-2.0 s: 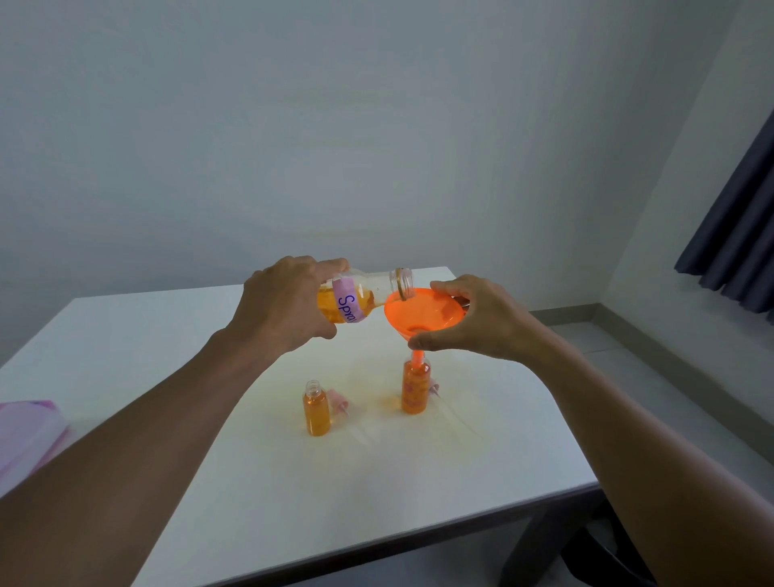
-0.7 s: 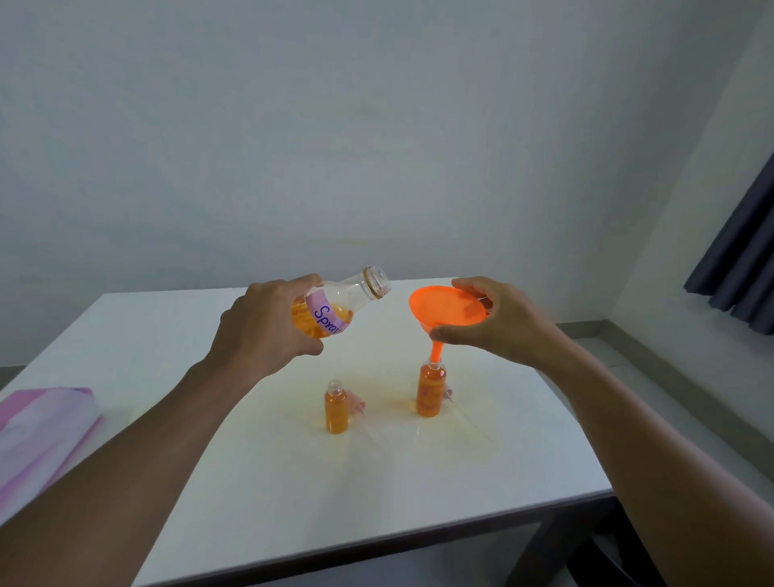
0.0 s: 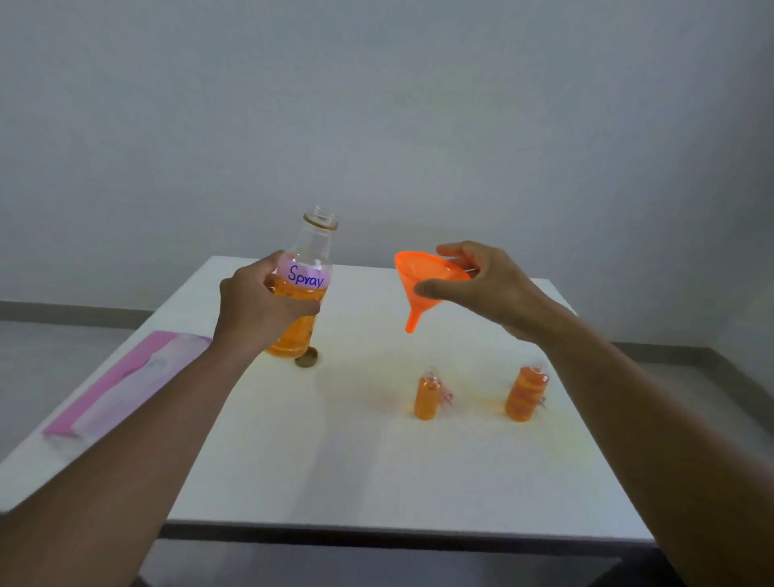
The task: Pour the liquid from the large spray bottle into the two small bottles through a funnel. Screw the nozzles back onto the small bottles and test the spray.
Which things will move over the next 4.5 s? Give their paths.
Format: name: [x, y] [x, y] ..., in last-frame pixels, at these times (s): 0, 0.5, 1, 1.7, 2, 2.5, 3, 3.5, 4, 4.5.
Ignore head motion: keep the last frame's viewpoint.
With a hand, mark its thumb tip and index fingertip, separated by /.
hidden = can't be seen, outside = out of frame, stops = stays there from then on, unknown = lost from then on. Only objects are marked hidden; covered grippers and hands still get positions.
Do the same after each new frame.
large glass bottle labeled Spray: [301, 290] [258, 295] [260, 307] stops
orange plastic funnel: [424, 281] [321, 312] [318, 318] stops
shorter small clear spray bottle: [427, 397] [427, 397] [427, 397] [427, 397] [427, 397] [416, 391] stops
pink spray nozzle with tube: [445, 395] [445, 395] [445, 395] [445, 395] [445, 395] [446, 359] [448, 309] [422, 345] [429, 359] [439, 367]
small clear nozzle cap: hidden hidden hidden hidden hidden hidden [451, 300] [425, 336] [436, 352] [447, 362]
left hand: [320, 302]/[300, 263] [275, 305]/[246, 270] [283, 315]/[248, 281] [295, 374]/[286, 356] [410, 422]/[401, 380] [430, 404]/[420, 386] [421, 412]/[400, 380] [419, 410]/[407, 385] [413, 398]/[414, 381] [414, 402]/[413, 380]
right hand: [417, 287]/[437, 249] [299, 300]/[332, 274] [290, 310]/[327, 284] [419, 298]/[407, 277] [477, 368]/[461, 358] [439, 384]/[445, 376] [444, 321]/[446, 305] [419, 355]/[419, 335] [443, 372]/[429, 359] [444, 372]/[426, 364]

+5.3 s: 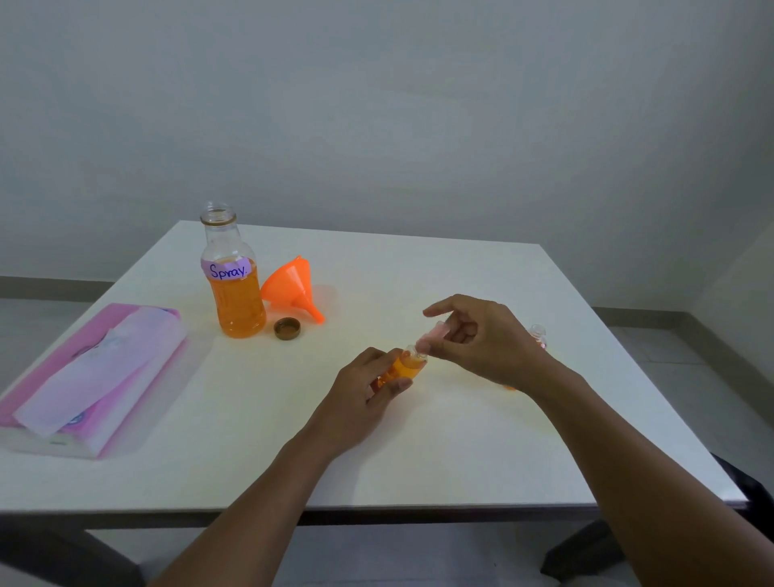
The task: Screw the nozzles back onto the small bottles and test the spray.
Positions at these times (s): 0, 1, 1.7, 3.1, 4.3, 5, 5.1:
taller small patterned spray bottle: [531, 347] [531, 347] [531, 347] [610, 357] [619, 388] [616, 391] [614, 392]
pink spray nozzle with tube: [433, 338] [433, 348] [417, 337] [394, 337] stops
pale pinkish-white spray nozzle with tube: hidden hidden hidden hidden [641, 259] [553, 339] [554, 340]
small clear nozzle cap: hidden hidden hidden hidden [652, 249] [558, 332] [560, 332]
small clear nozzle cap: [440, 330] hidden [422, 330] [397, 329] stops
left hand: [406, 376]/[402, 352] [408, 381]/[407, 358] [406, 377]/[403, 359] [542, 374]/[515, 348] [527, 395]/[511, 366] stops
right hand: [422, 350]/[424, 311] [416, 348]/[424, 347] [413, 347]/[411, 349] [528, 363]/[530, 356] [644, 268]/[639, 245] [553, 345]/[543, 325] [549, 344]/[547, 325]

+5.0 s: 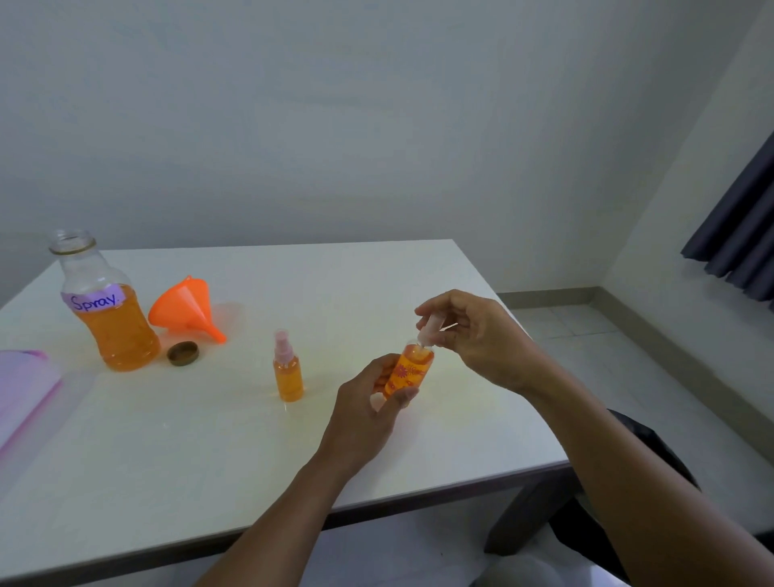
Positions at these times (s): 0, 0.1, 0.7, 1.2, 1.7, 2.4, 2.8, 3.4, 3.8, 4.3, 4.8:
taller small patterned spray bottle: [409, 370] [410, 372] [411, 371] [411, 372] [410, 370] [413, 375] [412, 360] [444, 350] [442, 360] [444, 373] [450, 375]
pale pinkish-white spray nozzle with tube: [432, 328] [433, 329] [435, 329] [429, 329] [431, 327] [424, 324] [430, 315] [428, 303] [422, 320] [441, 321] [449, 319]
small clear nozzle cap: [435, 321] [436, 320] [440, 320] [435, 317] [435, 319] [426, 313] [434, 305] [426, 293] [414, 306] [375, 313] [349, 389]
left hand: [413, 382]/[402, 355] [413, 382]/[401, 355] [413, 382]/[401, 354] [412, 380]/[401, 354] [415, 381]/[401, 354] [418, 383]/[406, 356] [431, 371]/[412, 345] [413, 319]/[397, 290] [426, 303]/[423, 302] [395, 306]/[384, 304] [363, 395]/[360, 385]
right hand: [433, 333]/[421, 316] [428, 333]/[425, 316] [425, 340]/[419, 304] [420, 328]/[428, 297] [413, 336]/[420, 295] [418, 329]/[429, 296] [422, 317]/[457, 289] [433, 350]/[430, 327] [424, 357]/[429, 337] [424, 369]/[449, 327] [421, 365]/[455, 298]

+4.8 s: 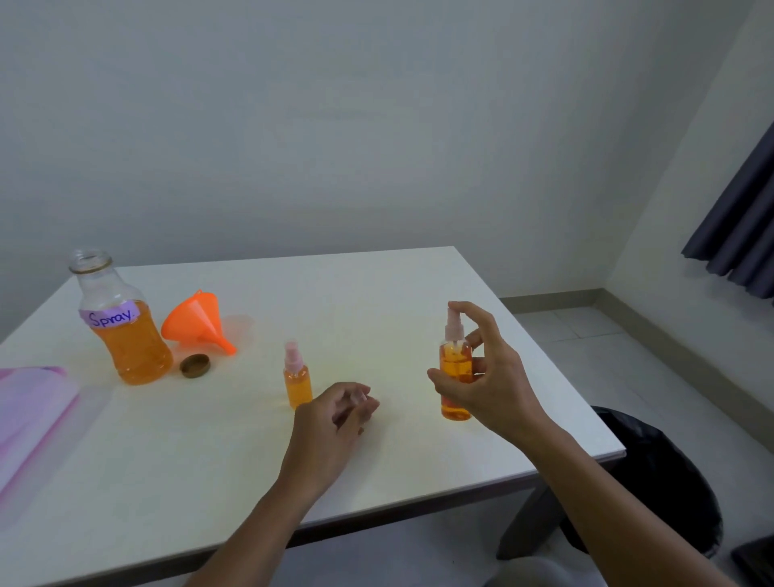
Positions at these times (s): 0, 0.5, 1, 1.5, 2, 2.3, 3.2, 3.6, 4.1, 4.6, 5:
taller small patterned spray bottle: [456, 380] [451, 370] [448, 345] [439, 349] [432, 366] [431, 370] [420, 369] [410, 373] [197, 414] [105, 399] [109, 397]
pale pinkish-white spray nozzle with tube: [453, 326] [442, 318] [441, 314] [431, 325] [408, 337] [395, 345] [389, 353] [376, 345] [180, 360] [90, 359] [86, 358]
small clear nozzle cap: [358, 397] [356, 403] [355, 404] [353, 401] [353, 351] [372, 328] [375, 347] [368, 338] [175, 348] [86, 350] [81, 349]
left hand: [372, 402]/[369, 393] [371, 409]/[370, 399] [371, 409]/[370, 399] [370, 408]/[370, 395] [370, 338]/[370, 338] [381, 315]/[385, 320] [384, 339]/[391, 343] [296, 331]/[304, 317] [206, 424]/[198, 399] [121, 405]/[109, 397] [171, 423]/[145, 407]
right hand: [428, 371]/[458, 305] [421, 354]/[443, 297] [433, 336]/[435, 299] [427, 338]/[426, 316] [400, 375]/[416, 334] [394, 384]/[407, 335] [387, 389]/[399, 337] [372, 383]/[390, 345] [200, 404]/[210, 354] [280, 392]/[311, 352] [277, 380]/[300, 354]

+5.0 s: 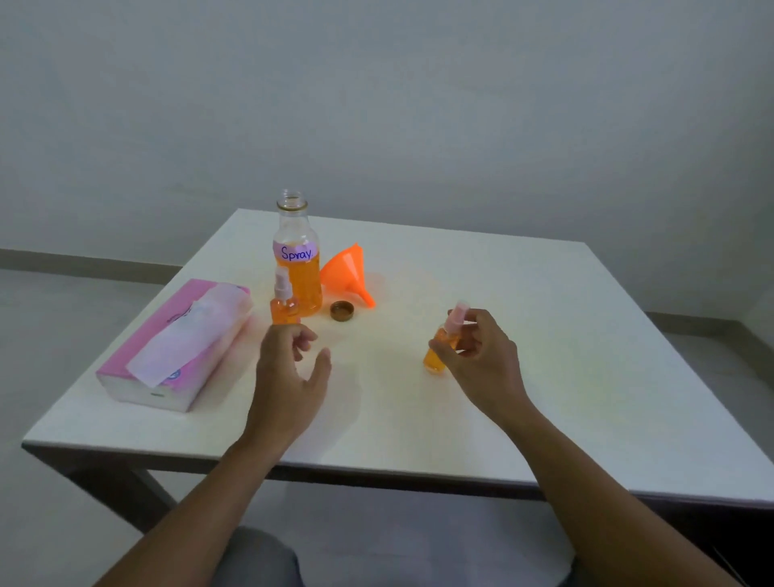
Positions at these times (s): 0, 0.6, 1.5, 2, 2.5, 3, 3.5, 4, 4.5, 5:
shorter small clear spray bottle: [440, 351] [490, 362] [540, 379] [545, 352] [547, 371] [572, 368] [542, 348] [540, 342] [535, 366] [548, 359]
pink spray nozzle with tube: [456, 320] [515, 335] [540, 340] [529, 325] [550, 326] [580, 325] [538, 319] [539, 313] [513, 339] [528, 338]
small clear nozzle cap: [461, 311] [528, 323] [547, 324] [530, 315] [459, 311] hidden hidden hidden [486, 324] [515, 327]
left hand: [342, 356]/[324, 337] [512, 378]/[492, 345] [554, 320]/[550, 325] [535, 300]/[537, 313] [460, 302]/[462, 308] [446, 357]/[445, 357] [448, 361]/[446, 359] [446, 353]/[446, 352] [484, 315]/[489, 316] [514, 319]/[522, 334]
right hand: [434, 339]/[453, 320] [523, 323]/[524, 313] [532, 361]/[532, 340] [524, 348]/[525, 327] [538, 348]/[546, 317] [568, 342]/[573, 304] [531, 331]/[529, 307] [527, 325]/[533, 301] [497, 361]/[517, 331] [506, 354]/[539, 340]

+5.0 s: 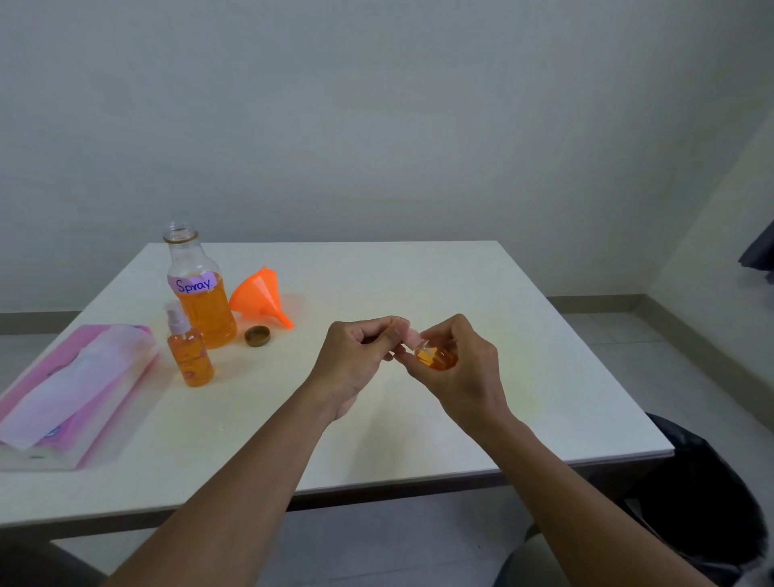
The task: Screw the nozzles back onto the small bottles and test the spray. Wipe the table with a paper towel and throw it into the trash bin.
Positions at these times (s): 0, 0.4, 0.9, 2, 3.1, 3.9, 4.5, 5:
shorter small clear spray bottle: [435, 356] [359, 361] [192, 389] [186, 394] stops
pink spray nozzle with tube: [412, 339] [337, 333] [180, 359] [173, 365] stops
small clear nozzle cap: [402, 330] [330, 324] [174, 349] [169, 355] stops
white paper towel: [74, 385] [74, 385] [74, 385] [74, 385] [42, 364] [252, 277] [413, 394] [403, 378]
left hand: [403, 323]/[414, 336] [320, 315]/[331, 317] [176, 345]/[181, 338] [54, 419]/[13, 399] outside [176, 279]/[179, 274] [379, 340]/[387, 354] [376, 342]/[366, 336]
right hand: [400, 357]/[427, 340] [382, 396]/[406, 331] [365, 418]/[359, 398] [138, 439]/[116, 428] [62, 334]/[51, 348] [196, 202]/[226, 220] [462, 351]/[444, 328] [452, 365]/[455, 308]

